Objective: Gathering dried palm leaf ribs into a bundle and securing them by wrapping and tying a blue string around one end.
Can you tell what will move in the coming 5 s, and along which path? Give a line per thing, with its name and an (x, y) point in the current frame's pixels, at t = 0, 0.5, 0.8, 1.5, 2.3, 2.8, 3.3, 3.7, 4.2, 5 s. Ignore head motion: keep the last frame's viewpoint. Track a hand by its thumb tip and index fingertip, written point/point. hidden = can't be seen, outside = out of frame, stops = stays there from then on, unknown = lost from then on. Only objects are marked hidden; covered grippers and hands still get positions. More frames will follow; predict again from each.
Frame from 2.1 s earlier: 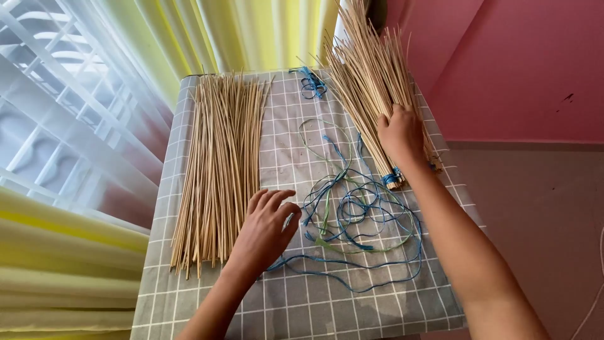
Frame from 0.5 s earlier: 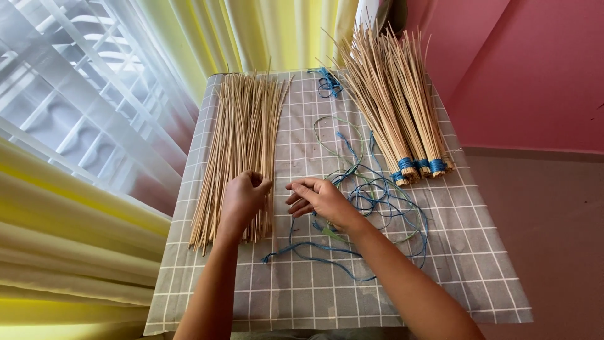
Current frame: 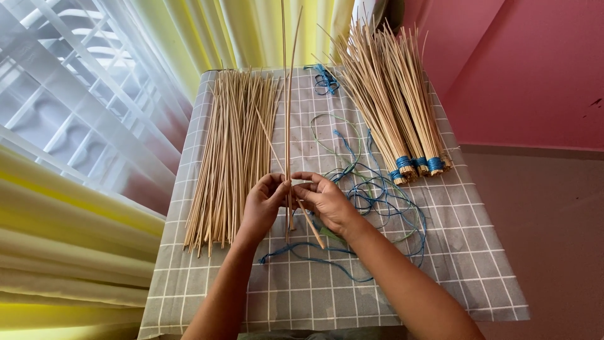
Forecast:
bunch of loose palm ribs: (287, 127) (299, 136) (305, 132) (322, 140) (314, 142) (321, 138) (328, 132) (330, 131) (325, 130) (323, 134)
left hand: (289, 182)/(288, 182) (290, 183)/(287, 183) (300, 188)/(298, 187) (253, 185)/(247, 188) (300, 192)/(301, 193) (295, 192)/(294, 196) (256, 184)/(251, 191) (259, 179)/(257, 183) (297, 185)/(298, 187) (272, 191)/(258, 193)
right hand: (295, 186)/(292, 175) (319, 166)/(308, 163) (300, 175)/(297, 174) (320, 163)/(314, 169) (305, 174)/(300, 179) (313, 170)/(305, 178) (322, 164)/(317, 175) (325, 165)/(319, 175) (308, 174)/(306, 180) (315, 172)/(308, 175)

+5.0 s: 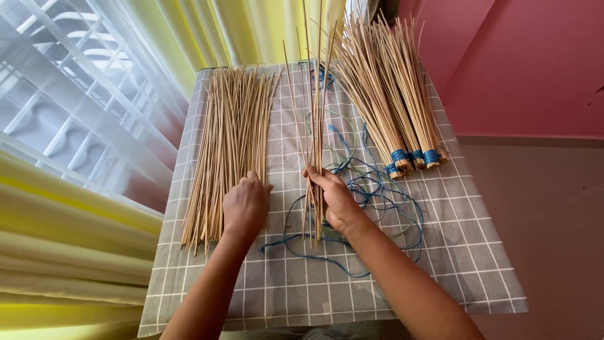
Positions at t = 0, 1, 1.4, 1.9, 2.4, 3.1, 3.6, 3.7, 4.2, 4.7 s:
bunch of loose palm ribs: (316, 130) (323, 128) (322, 124) (328, 125) (325, 124) (323, 122) (332, 126) (332, 126) (333, 126) (322, 123)
left hand: (268, 188)/(254, 191) (249, 176)/(249, 172) (291, 190)/(293, 184) (292, 189)/(292, 185) (296, 194)/(294, 190) (267, 181)/(263, 183) (242, 179)/(237, 184) (246, 178)/(237, 181) (266, 169)/(266, 169) (300, 185)/(300, 185)
right hand: (309, 168)/(303, 172) (320, 162)/(311, 170) (306, 169)/(303, 172) (303, 172)/(304, 171) (301, 175)/(301, 172) (318, 160)/(312, 171) (320, 160)/(314, 169) (319, 159)/(313, 168) (325, 157)/(315, 168) (303, 167)/(297, 171)

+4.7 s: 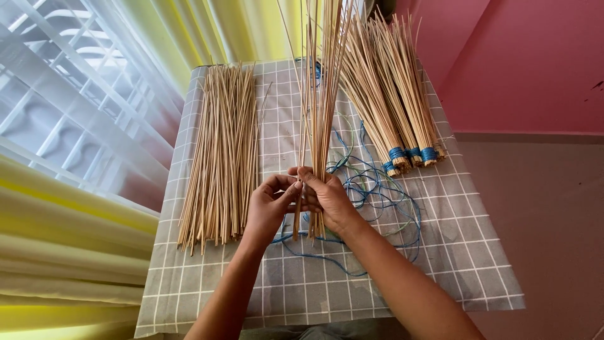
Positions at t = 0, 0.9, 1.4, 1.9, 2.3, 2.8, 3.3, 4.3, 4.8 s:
left hand: (298, 183)/(298, 184) (250, 179)/(242, 186) (283, 182)/(286, 180) (298, 187)/(299, 187) (277, 187)/(273, 194) (251, 185)/(244, 191) (275, 175)/(279, 177) (250, 178)/(245, 181) (233, 178)/(227, 183)
right hand: (301, 165)/(295, 170) (312, 161)/(306, 173) (311, 161)/(301, 166) (300, 172)/(299, 172) (305, 168)/(299, 172) (308, 165)/(302, 174) (316, 160)/(303, 169) (309, 165)/(303, 172) (307, 166)/(302, 175)

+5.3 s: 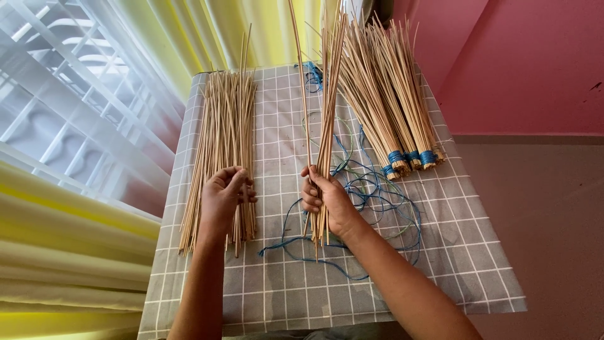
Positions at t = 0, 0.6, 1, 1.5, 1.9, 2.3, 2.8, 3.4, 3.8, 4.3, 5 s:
bunch of loose palm ribs: (327, 123) (321, 124) (323, 124) (323, 123) (320, 125) (323, 125) (324, 126) (314, 132) (312, 132) (314, 132) (320, 129)
left hand: (242, 172)/(243, 172) (294, 193)/(294, 189) (252, 183)/(246, 187) (237, 183)/(232, 188) (282, 185)/(282, 187) (243, 187)/(234, 193) (233, 192)/(228, 198) (282, 194)/(281, 196) (294, 193)/(291, 195) (240, 184)/(227, 188) (233, 178)/(229, 179)
right hand: (313, 166)/(305, 174) (299, 176)/(296, 175) (303, 173)/(298, 175) (306, 171)/(301, 177) (308, 166)/(296, 172) (306, 171)/(301, 179) (306, 168)/(302, 177) (303, 168)/(291, 174) (293, 177)/(294, 180) (302, 173)/(296, 181) (305, 171)/(300, 177)

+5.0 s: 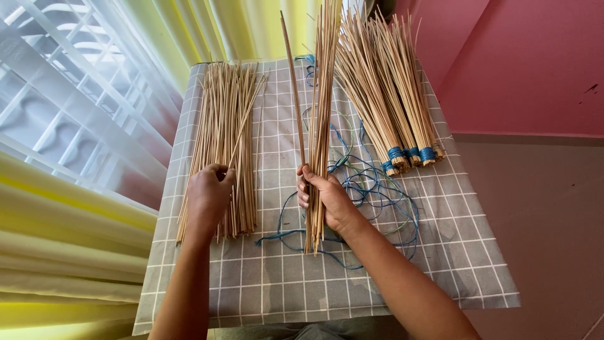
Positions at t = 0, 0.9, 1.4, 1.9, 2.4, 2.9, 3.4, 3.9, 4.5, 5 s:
left hand: (231, 172)/(227, 174) (296, 188)/(293, 184) (297, 190)/(295, 185) (263, 182)/(255, 187) (253, 186)/(247, 189) (298, 192)/(297, 196) (241, 181)/(233, 185) (284, 176)/(281, 180) (219, 173)/(209, 178) (220, 166)/(213, 175)

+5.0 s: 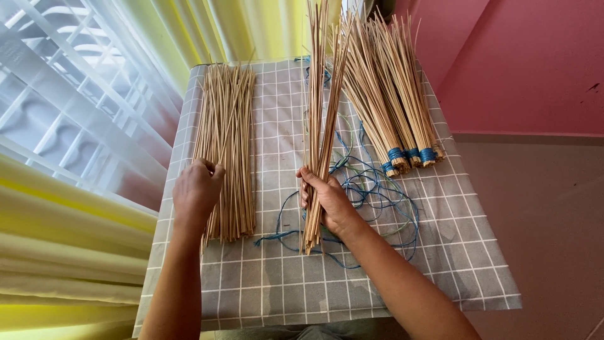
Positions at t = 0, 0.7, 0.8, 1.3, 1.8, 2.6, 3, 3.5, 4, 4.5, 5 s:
bunch of loose palm ribs: (321, 127) (305, 130) (311, 129) (322, 129) (321, 132) (324, 131) (328, 132) (329, 131) (333, 124) (330, 106) (263, 62)
left hand: (221, 168)/(214, 177) (290, 167)/(290, 168) (271, 166)/(262, 169) (256, 169)/(249, 174) (258, 177)/(256, 180) (229, 168)/(223, 173) (222, 162)/(221, 162) (251, 161)/(254, 153) (300, 185)/(294, 170) (278, 127)/(285, 115) (290, 69)/(290, 70)
right hand: (303, 171)/(297, 176) (297, 174)/(297, 185) (299, 172)/(295, 182) (307, 166)/(300, 175) (305, 170)/(297, 176) (305, 170)/(301, 176) (309, 166)/(303, 172) (313, 163)/(305, 169) (314, 158)/(306, 166) (308, 127)/(303, 141) (260, 141)/(266, 149)

